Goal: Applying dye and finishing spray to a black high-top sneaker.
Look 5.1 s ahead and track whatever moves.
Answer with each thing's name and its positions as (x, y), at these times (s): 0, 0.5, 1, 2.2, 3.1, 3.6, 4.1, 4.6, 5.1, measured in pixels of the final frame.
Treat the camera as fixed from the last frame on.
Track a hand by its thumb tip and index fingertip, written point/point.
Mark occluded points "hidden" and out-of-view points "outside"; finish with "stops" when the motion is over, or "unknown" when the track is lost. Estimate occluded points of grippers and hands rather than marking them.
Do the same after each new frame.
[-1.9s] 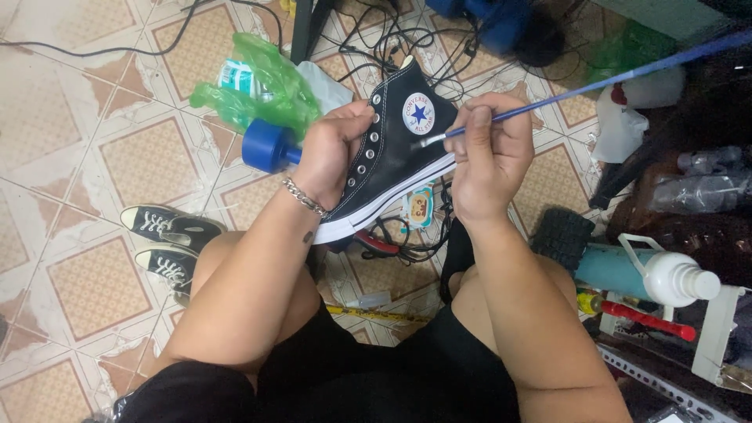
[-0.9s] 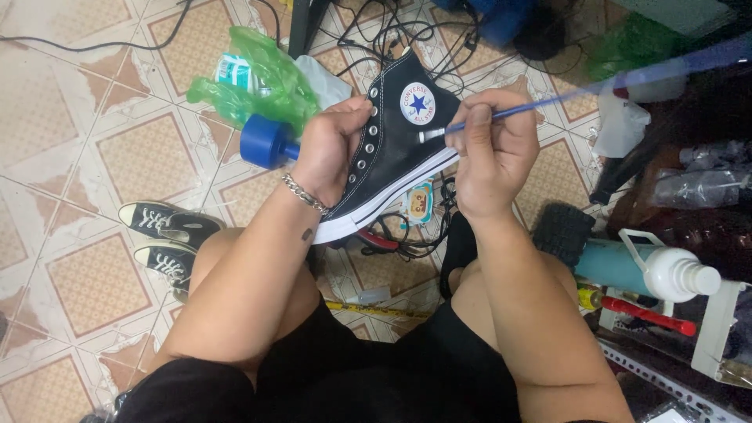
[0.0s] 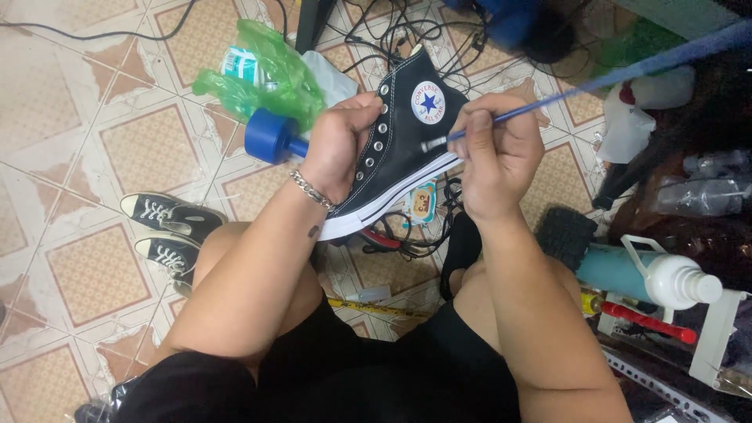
black high-top sneaker: (399, 150) (401, 149) (402, 149) (404, 149) (405, 149) (383, 122) (335, 125) (329, 127) (361, 122)
long blue paintbrush: (576, 92) (569, 87) (567, 92) (567, 91) (570, 116) (595, 124) (476, 193) (467, 206) (480, 200)
left hand: (373, 112)/(387, 114) (373, 112)/(388, 112) (377, 112)/(391, 114) (374, 110)/(388, 112) (376, 110)/(392, 112) (346, 85)/(351, 93) (299, 86)/(291, 91) (285, 98)/(274, 117) (331, 87)/(349, 80)
right hand: (480, 107)/(466, 109) (478, 109)/(464, 109) (482, 108)/(471, 106) (471, 110)/(462, 110) (479, 107)/(468, 105) (557, 106)/(555, 99) (443, 188)/(445, 189) (444, 198)/(441, 196) (446, 194)/(447, 191)

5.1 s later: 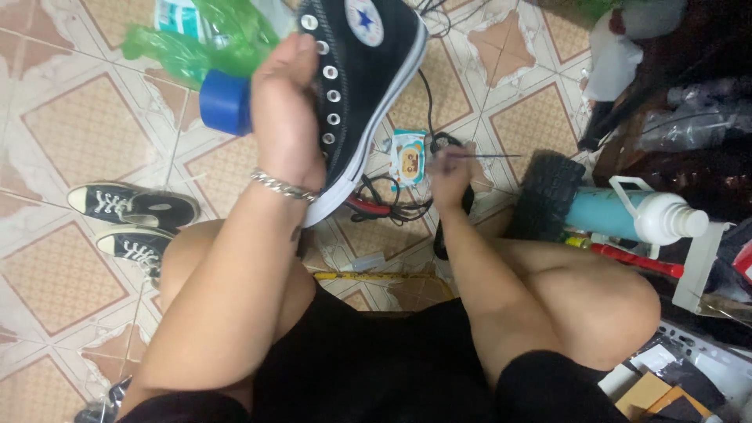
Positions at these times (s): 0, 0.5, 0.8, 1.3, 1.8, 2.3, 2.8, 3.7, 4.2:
black high-top sneaker: (356, 85) (435, 101) (428, 106) (441, 81) (419, 75) (417, 73) (374, 52) (244, 55) (227, 19)
long blue paintbrush: (476, 156) (669, 141) (638, 102) (648, 140) (569, 167) (550, 179) (596, 154) hidden hidden
small clear spray bottle: (365, 262) (365, 262) (365, 262) (365, 262) (365, 262) (365, 262) (365, 262) (362, 235) (360, 218)
left hand: (315, 40)/(336, 29) (406, 53)/(418, 57) (386, 60)/(405, 64) (375, 36)/(406, 25) (351, 43)/(378, 21) (350, 45)/(376, 21) (307, 39)/(329, 31) (175, 61)/(184, 38) (154, 14)/outside
right hand: (440, 152)/(440, 149) (640, 107)/(635, 109) (590, 63)/(609, 79) (598, 83)/(611, 112) (500, 96)/(514, 127) (483, 112)/(496, 139) (564, 70)/(575, 84) (365, 254)/(372, 257) (360, 232)/(355, 212)

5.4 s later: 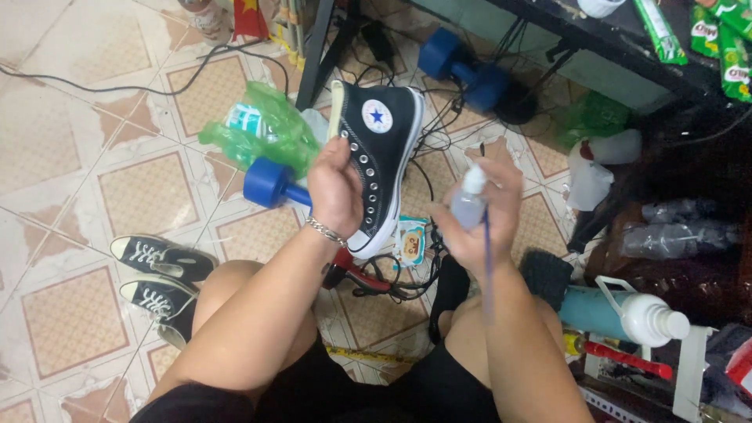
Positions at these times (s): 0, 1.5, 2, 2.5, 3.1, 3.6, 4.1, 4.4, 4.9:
black high-top sneaker: (383, 155) (387, 151) (398, 160) (420, 169) (413, 142) (433, 149) (430, 152) stops
long blue paintbrush: (486, 253) hidden (448, 260) (529, 227) (608, 214) (571, 267) (554, 274) (550, 272) (538, 276)
small clear spray bottle: (469, 200) (402, 269) (409, 271) stops
left hand: (341, 145)/(348, 149) (341, 128)/(357, 120) (352, 135)/(370, 128) (344, 129)/(400, 134) (360, 148)/(395, 126) (374, 155)/(417, 147) (374, 160)/(416, 155) stops
right hand: (430, 203)/(475, 159) (404, 279)/(404, 265) (425, 229)/(407, 198) (478, 230)/(475, 162) (670, 229)/(607, 189) (516, 220)/(532, 241) (505, 220)/(517, 248) (493, 220)/(507, 249) (481, 231)/(494, 255)

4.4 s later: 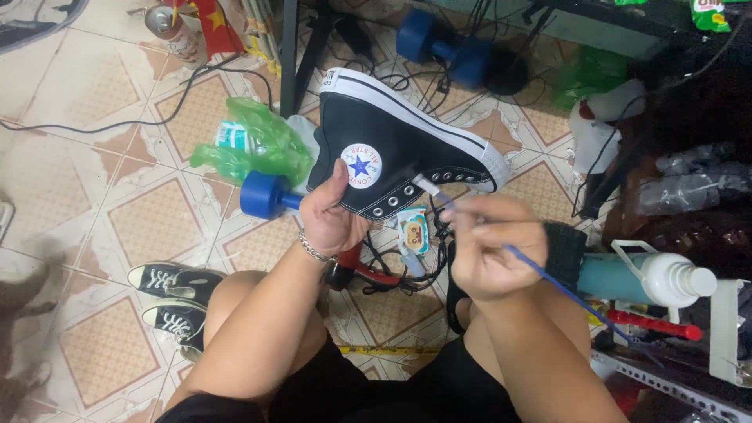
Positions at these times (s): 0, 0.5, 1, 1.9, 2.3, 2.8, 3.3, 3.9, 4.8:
black high-top sneaker: (394, 143) (390, 145) (391, 146) (389, 145) (389, 145) (389, 145) (388, 145) (395, 150) (400, 158)
long blue paintbrush: (517, 253) (505, 259) (516, 255) (500, 266) (516, 256) (491, 277) (505, 263) stops
left hand: (333, 160)/(377, 147) (333, 162)/(374, 147) (339, 167)/(378, 151) (333, 163)/(373, 146) (337, 167)/(375, 148) (336, 166)/(374, 148) (336, 167)/(376, 150) (344, 171)/(383, 155) (355, 178)/(388, 166)
right hand: (454, 206)/(470, 235) (442, 220)/(456, 243) (464, 208)/(476, 233) (449, 229)/(459, 250) (472, 211)/(484, 237) (440, 231)/(453, 260) (456, 226)/(467, 248) (459, 218)/(467, 246) (451, 217)/(466, 245)

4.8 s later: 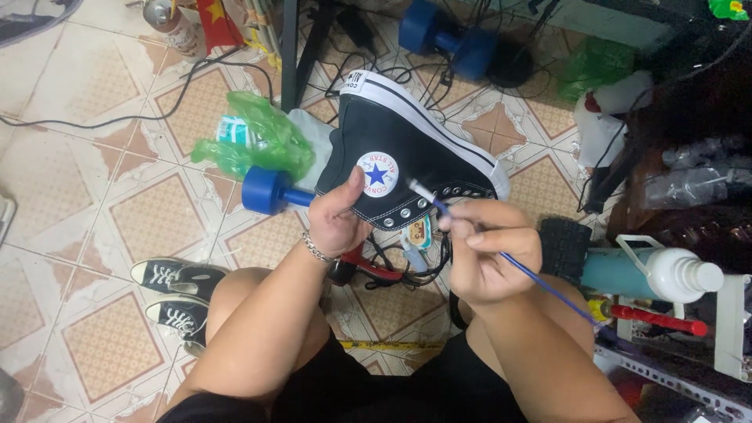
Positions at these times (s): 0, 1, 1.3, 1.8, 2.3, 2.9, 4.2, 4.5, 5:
long blue paintbrush: (511, 260) (541, 264) (539, 266) (559, 258) (564, 256) (562, 245) (550, 251) (562, 245) (571, 250)
left hand: (357, 174)/(391, 161) (357, 178)/(377, 160) (354, 178)/(372, 158) (355, 180)/(372, 161) (356, 176)/(374, 153) (355, 179)/(376, 159) (355, 178)/(373, 159) (356, 178)/(376, 161) (361, 178)/(379, 161)
right hand: (456, 213)/(472, 242) (476, 211)/(490, 241) (473, 213)/(491, 244) (487, 201)/(508, 231) (498, 196)/(517, 227) (489, 198)/(504, 229) (477, 205)/(496, 234) (494, 197)/(511, 226) (514, 193)/(530, 225)

